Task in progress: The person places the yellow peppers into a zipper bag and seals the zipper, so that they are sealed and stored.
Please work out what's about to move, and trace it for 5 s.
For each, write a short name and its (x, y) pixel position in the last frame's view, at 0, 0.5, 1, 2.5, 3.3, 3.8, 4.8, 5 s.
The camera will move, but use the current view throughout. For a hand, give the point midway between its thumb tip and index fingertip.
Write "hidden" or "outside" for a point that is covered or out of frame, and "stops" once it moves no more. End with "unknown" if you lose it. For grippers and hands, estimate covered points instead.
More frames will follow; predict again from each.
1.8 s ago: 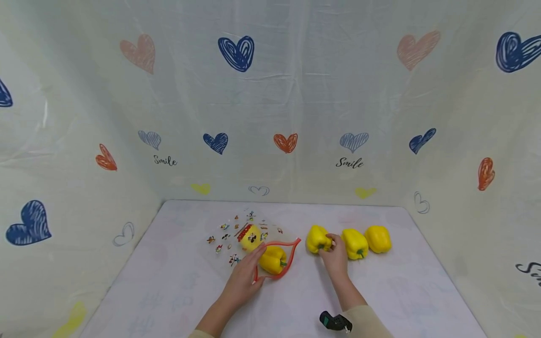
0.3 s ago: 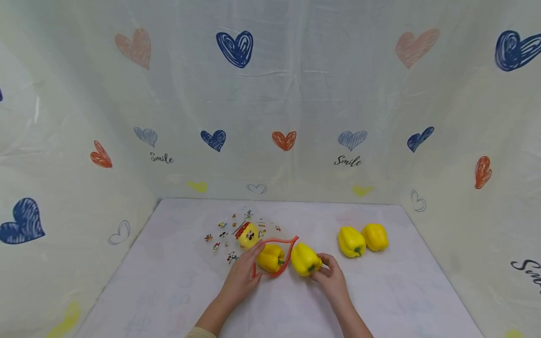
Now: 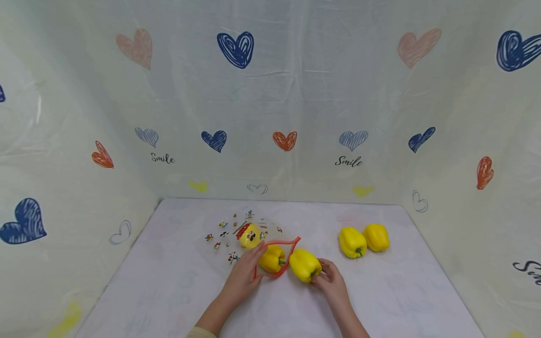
yellow bell pepper: (304, 266) (299, 269) (295, 269) (275, 256) (271, 253) (269, 255) stops
right hand: (313, 271) (307, 275) (296, 276) (276, 260) (271, 254) (271, 259) (292, 256) (300, 254)

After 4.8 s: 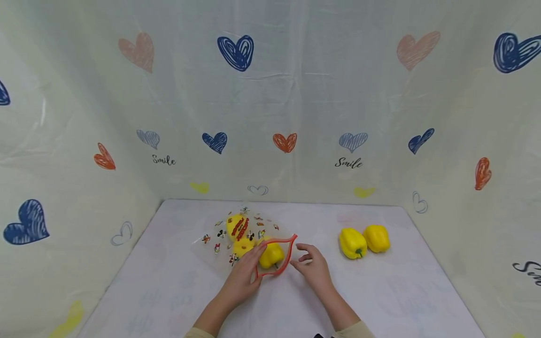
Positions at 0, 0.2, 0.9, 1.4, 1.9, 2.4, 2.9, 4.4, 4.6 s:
yellow bell pepper: (353, 243) (353, 243) (353, 243) (353, 243) (353, 243) (353, 243) (353, 243) (343, 247) (339, 248)
right hand: (292, 256) (300, 254) (324, 257) (339, 261) (351, 261) (359, 258) (358, 248) (347, 249) (343, 250)

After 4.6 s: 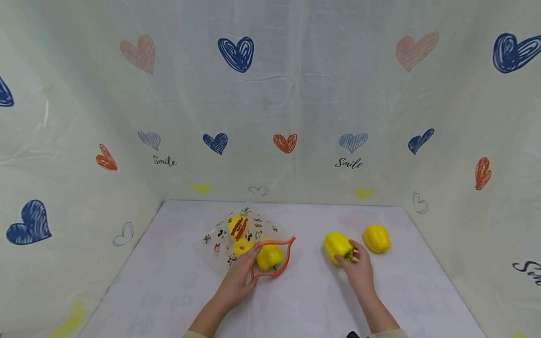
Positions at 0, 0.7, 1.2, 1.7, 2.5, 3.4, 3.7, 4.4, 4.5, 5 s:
yellow bell pepper: (339, 248) (321, 257) (307, 267) (292, 279) (279, 282) (275, 268) (273, 266) (270, 261) (269, 261) (266, 260)
right hand: (343, 251) (325, 259) (310, 269) (296, 279) (281, 282) (276, 270) (273, 267) (269, 263) (268, 263) (263, 260)

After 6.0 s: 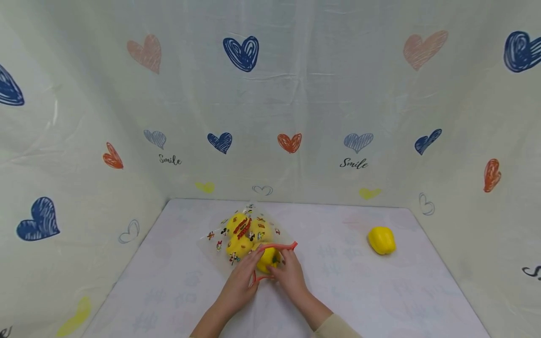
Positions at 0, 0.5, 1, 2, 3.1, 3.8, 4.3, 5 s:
right hand: (267, 259) (278, 263) (301, 262) (358, 255) (388, 250) (387, 243) stops

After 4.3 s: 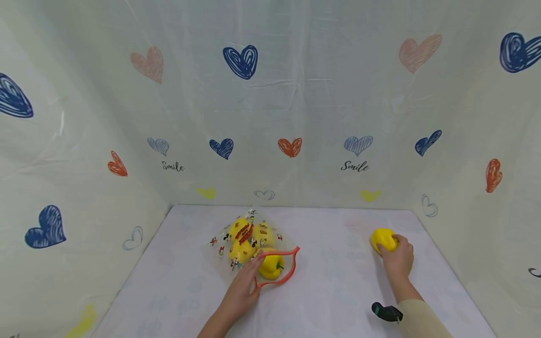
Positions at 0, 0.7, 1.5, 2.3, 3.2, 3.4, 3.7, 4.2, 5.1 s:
yellow bell pepper: (384, 241) (380, 243) (363, 250) (339, 258) (311, 274) (305, 276) (296, 279) (287, 285) (282, 281)
right hand: (390, 243) (386, 244) (368, 250) (344, 258) (313, 272) (307, 274) (298, 277) (288, 283) (281, 277)

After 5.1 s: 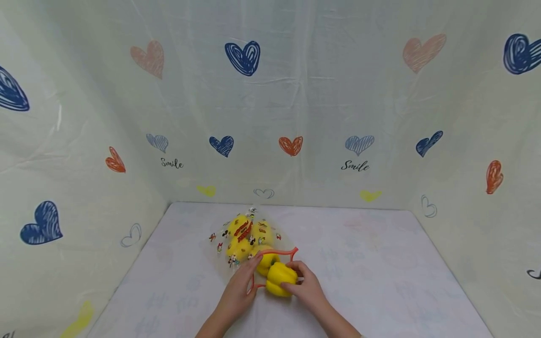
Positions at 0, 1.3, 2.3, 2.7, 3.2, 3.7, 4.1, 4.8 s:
yellow bell pepper: (281, 280) (275, 270) (273, 275) (268, 275) (269, 272) (270, 271) (267, 272) (266, 275)
right hand: (280, 276) (273, 270) (271, 275) (266, 275) (266, 272) (267, 273) (263, 273) (262, 274)

